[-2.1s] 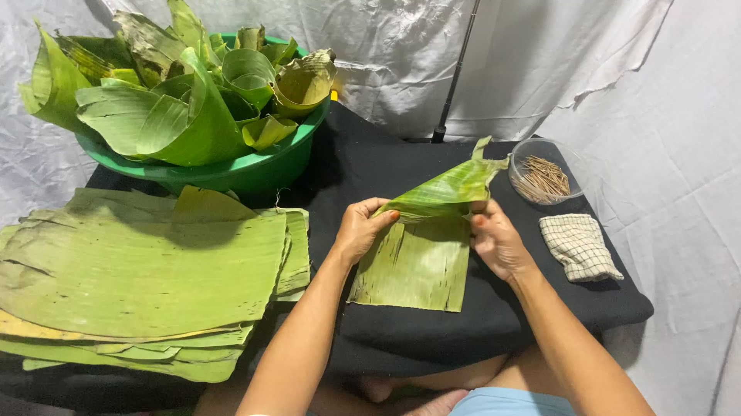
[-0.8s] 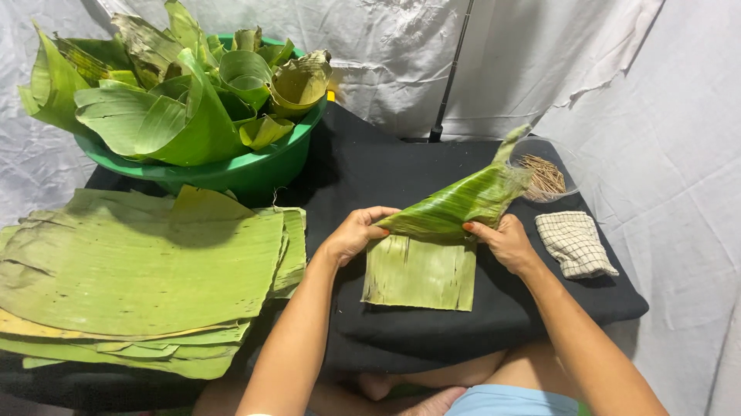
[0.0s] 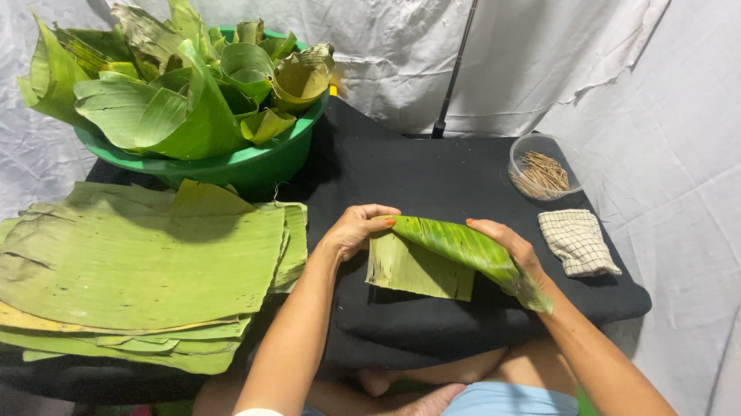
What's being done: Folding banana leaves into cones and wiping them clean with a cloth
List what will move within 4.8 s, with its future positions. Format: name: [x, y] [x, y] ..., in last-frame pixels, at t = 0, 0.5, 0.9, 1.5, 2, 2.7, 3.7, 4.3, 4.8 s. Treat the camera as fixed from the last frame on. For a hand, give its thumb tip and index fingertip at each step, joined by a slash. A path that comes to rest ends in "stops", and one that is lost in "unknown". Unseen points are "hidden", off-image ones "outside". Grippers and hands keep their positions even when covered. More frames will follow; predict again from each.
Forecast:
banana leaf with torn strip: [446, 252] [448, 246] [448, 244] [449, 244] [447, 236] [426, 215] [417, 223] [424, 235] [425, 234]
left hand: [394, 220]/[396, 212] [390, 224]/[393, 207] [392, 221]/[395, 201] [396, 223]/[399, 212] [394, 222]/[390, 188] [393, 181]/[386, 190] [386, 185]/[373, 161] [395, 173]/[380, 169] [397, 181]/[378, 164]
right hand: [473, 261]/[472, 224] [494, 240]/[501, 203] [466, 246]/[466, 231] [477, 222]/[461, 220] [495, 233]/[462, 210] [456, 224]/[436, 218] [473, 220]/[445, 209] [444, 234]/[432, 218] [448, 230]/[464, 181]

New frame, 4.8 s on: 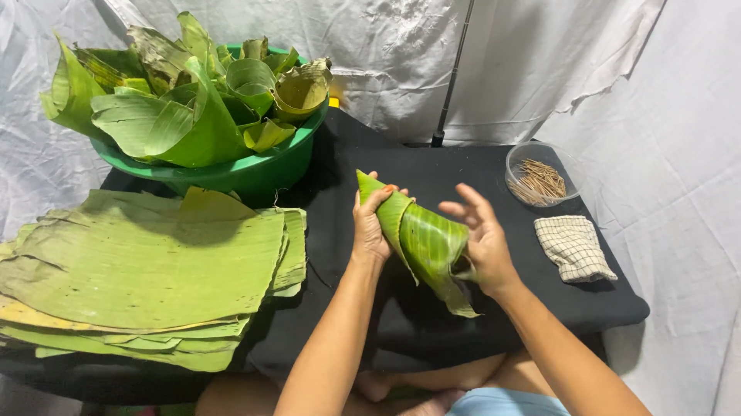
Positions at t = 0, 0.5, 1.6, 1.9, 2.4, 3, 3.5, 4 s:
banana leaf with torn strip: [423, 240] [421, 266] [425, 251] [416, 231] [412, 211] [451, 198] [464, 183] [434, 198]
left hand: [394, 188]/[377, 173] [408, 201]/[394, 190] [413, 196]/[406, 201] [391, 192]/[382, 190] [359, 185]/[362, 195] [395, 201]/[396, 207] [443, 245]/[441, 225] [425, 208]/[412, 204]
right hand: [443, 236]/[460, 189] [420, 254]/[407, 249] [442, 237]/[425, 220] [452, 241]/[436, 215] [501, 191]/[476, 182] [422, 209]/[426, 197] [443, 205]/[465, 189] [421, 241]/[438, 200]

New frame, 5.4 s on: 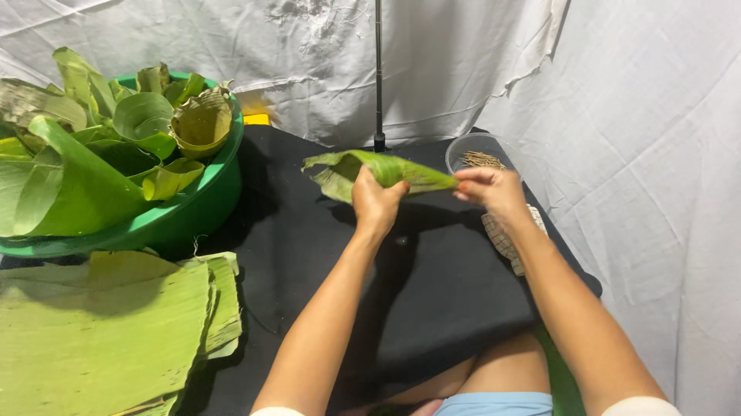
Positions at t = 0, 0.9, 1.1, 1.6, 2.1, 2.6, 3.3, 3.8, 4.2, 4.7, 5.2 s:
banana leaf with torn strip: [380, 172] [393, 162] [395, 161] [394, 161] [395, 160] [394, 161] [410, 165] [408, 167] [408, 165] [406, 167] [397, 159]
left hand: [405, 187]/[385, 174] [418, 171]/[402, 165] [418, 171]/[402, 166] [416, 173]/[401, 169] [419, 172]/[407, 169] [418, 173]/[407, 171] [415, 166]/[398, 174] [419, 170]/[395, 171] [418, 165]/[392, 170] [416, 174]/[400, 170] [406, 164]/[396, 153]
right hand: [459, 183]/[457, 171] [467, 185]/[468, 182] [477, 180]/[475, 179] [443, 174]/[437, 169] [440, 179]/[433, 175] [436, 181]/[433, 175] [431, 179]/[428, 174] [432, 178]/[432, 175] [429, 174]/[430, 172] [426, 174]/[428, 172] [438, 183]/[440, 165]

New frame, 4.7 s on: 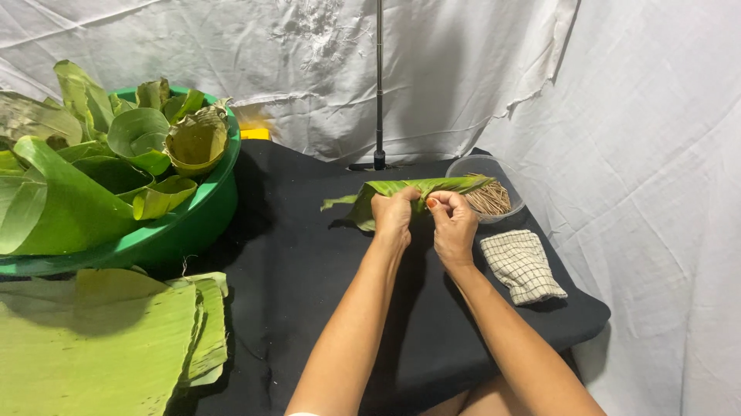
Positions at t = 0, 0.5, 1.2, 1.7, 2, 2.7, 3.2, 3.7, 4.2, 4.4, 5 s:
banana leaf with torn strip: [408, 190] [399, 182] [307, 236] [261, 256] [259, 269] [268, 272] [299, 271] [306, 263] [311, 265] [306, 263] [345, 292]
left hand: [418, 196]/[402, 191] [407, 188]/[397, 176] [284, 222]/[245, 181] [205, 265]/[196, 228] [205, 268]/[188, 227] [198, 291]/[219, 284] [257, 335]/[249, 270] [325, 326]/[253, 242] [346, 318]/[290, 255] [328, 301]/[291, 246] [273, 337]/[296, 243]
right hand: [428, 198]/[431, 196] [441, 209]/[443, 189] [364, 276]/[356, 255] [342, 306]/[331, 274] [346, 303]/[341, 268] [360, 269]/[343, 252] [333, 307]/[342, 240] [383, 272]/[381, 245] [353, 314]/[391, 262] [349, 329]/[404, 255] [356, 294]/[353, 268]

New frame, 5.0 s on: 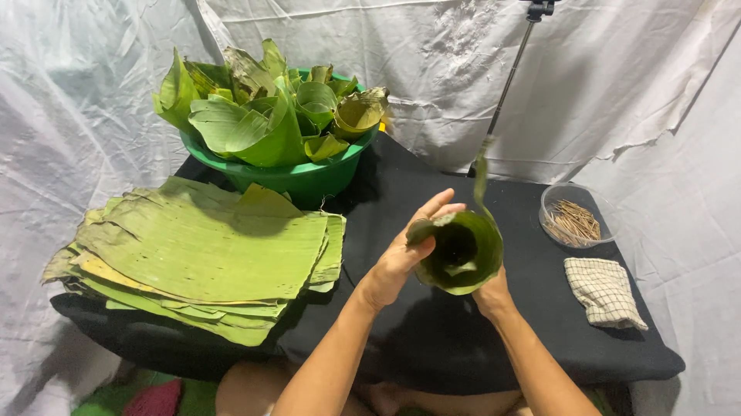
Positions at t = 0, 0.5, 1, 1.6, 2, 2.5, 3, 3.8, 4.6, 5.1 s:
banana leaf with torn strip: [459, 248] [421, 206] [397, 209] [365, 175] [329, 119] [323, 48] [383, 52] [348, 83] [352, 87] [350, 94]
small yellow-green leaf cone: [324, 147] [324, 147] [324, 147] [324, 147] [324, 147] [324, 147] [338, 140] [301, 145] stops
left hand: [432, 240]/[447, 191] [394, 194]/[392, 168] [397, 223]/[365, 177] [332, 190]/[341, 173] [275, 122]/[277, 113] [278, 17]/outside [326, 149]/[335, 136] [274, 154]/[278, 144] [276, 155]/[275, 146] [274, 156]/[272, 148]
right hand: [451, 265]/[454, 243] [436, 266]/[432, 250] [432, 274]/[424, 252] [430, 225]/[421, 201] [404, 163]/[395, 141] [322, 127]/[335, 60] [334, 98]/[373, 68] [339, 149]/[359, 114] [382, 124]/[392, 78] [365, 135]/[363, 126]

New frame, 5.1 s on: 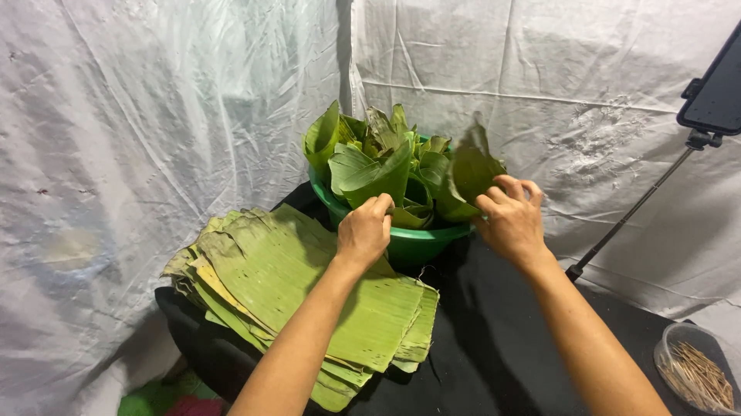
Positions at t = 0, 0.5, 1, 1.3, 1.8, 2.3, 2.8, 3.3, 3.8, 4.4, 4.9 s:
flat green banana leaf: [303, 281] [303, 281] [303, 281] [303, 281] [303, 281] [297, 297] [301, 296] [335, 301] [386, 317] [518, 371] outside
left hand: [388, 219]/[389, 211] [392, 231]/[396, 198] [378, 227]/[331, 210] [375, 225]/[330, 206] [295, 241]/[286, 215] [247, 277]/[216, 242] [242, 281]/[209, 243] [251, 301]/[253, 281] [300, 322]/[300, 304] [391, 338]/[411, 296] [460, 373]/[479, 350]
right hand: [478, 218]/[481, 211] [499, 203]/[503, 185] [482, 210]/[482, 194] [480, 216]/[487, 197] [411, 282]/[411, 261] [380, 329]/[392, 282] [398, 310]/[406, 278] [428, 308]/[450, 286] [493, 323]/[500, 321] [617, 377]/[634, 386] outside/[685, 409]

